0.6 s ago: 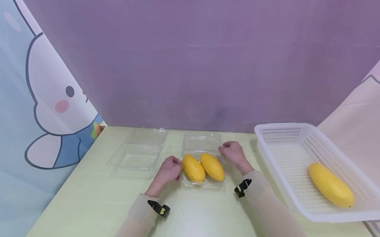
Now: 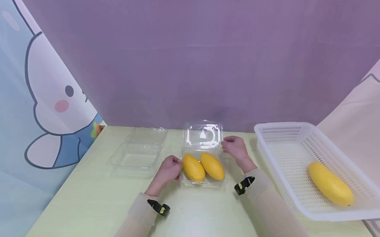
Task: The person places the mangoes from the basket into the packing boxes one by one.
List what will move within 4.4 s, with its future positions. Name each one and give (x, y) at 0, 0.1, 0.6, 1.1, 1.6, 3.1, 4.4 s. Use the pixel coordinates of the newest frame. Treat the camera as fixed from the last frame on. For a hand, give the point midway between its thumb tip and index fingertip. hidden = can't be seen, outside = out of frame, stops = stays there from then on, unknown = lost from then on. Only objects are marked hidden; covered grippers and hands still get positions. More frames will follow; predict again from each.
clear plastic clamshell box: (203, 157) (203, 156) (203, 155) (202, 156) (203, 158) (203, 166) (203, 167)
right hand: (222, 141) (222, 140) (224, 134) (226, 129) (228, 127) (227, 159) (224, 168)

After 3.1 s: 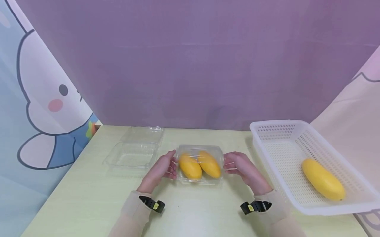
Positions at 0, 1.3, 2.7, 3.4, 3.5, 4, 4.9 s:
small yellow mango: (190, 167) (190, 166) (191, 166) (192, 164) (192, 163) (193, 160) (196, 159)
small yellow mango: (209, 165) (209, 164) (210, 165) (211, 161) (211, 160) (211, 157) (214, 156)
clear plastic clamshell box: (200, 165) (200, 166) (201, 166) (201, 163) (201, 162) (202, 158) (205, 158)
left hand: (176, 157) (177, 162) (177, 162) (178, 160) (178, 160) (180, 163) (183, 162)
right hand: (223, 158) (221, 166) (220, 182) (220, 178) (220, 176) (221, 172) (227, 167)

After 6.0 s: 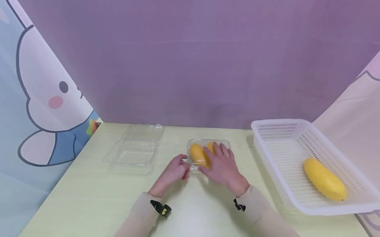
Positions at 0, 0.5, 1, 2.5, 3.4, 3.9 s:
small yellow mango: (200, 155) (202, 153) (204, 150) (205, 148) (207, 146) (208, 146)
small yellow mango: (214, 150) (217, 148) (218, 145) (219, 143) stops
clear plastic clamshell box: (209, 155) (211, 153) (213, 151) (214, 149) (216, 146) (217, 146)
clear plastic clamshell box: (135, 148) (135, 148) (135, 148) (138, 149) (145, 151) (151, 152)
left hand: (187, 161) (178, 157) (156, 147) (112, 145) (118, 149) (123, 150)
right hand: (200, 158) (203, 155) (204, 152) (206, 149) (207, 147) (215, 143)

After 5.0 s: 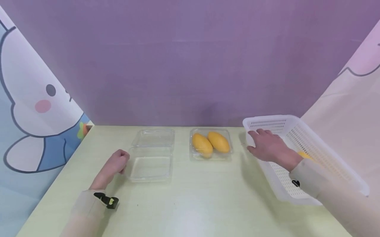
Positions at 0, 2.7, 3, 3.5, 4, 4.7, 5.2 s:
large yellow mango: (305, 156) hidden (287, 162) (279, 156) (279, 152) (275, 145) (266, 142)

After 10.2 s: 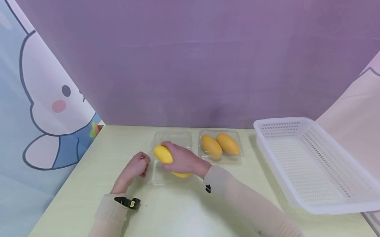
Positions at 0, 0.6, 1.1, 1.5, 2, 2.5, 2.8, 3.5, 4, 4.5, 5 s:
large yellow mango: (172, 162) (170, 166) (170, 168) stops
right hand: (160, 154) (158, 162) (156, 162) (157, 165) (160, 163) (170, 151) (176, 146) (181, 146) (183, 142) (186, 138) (186, 134)

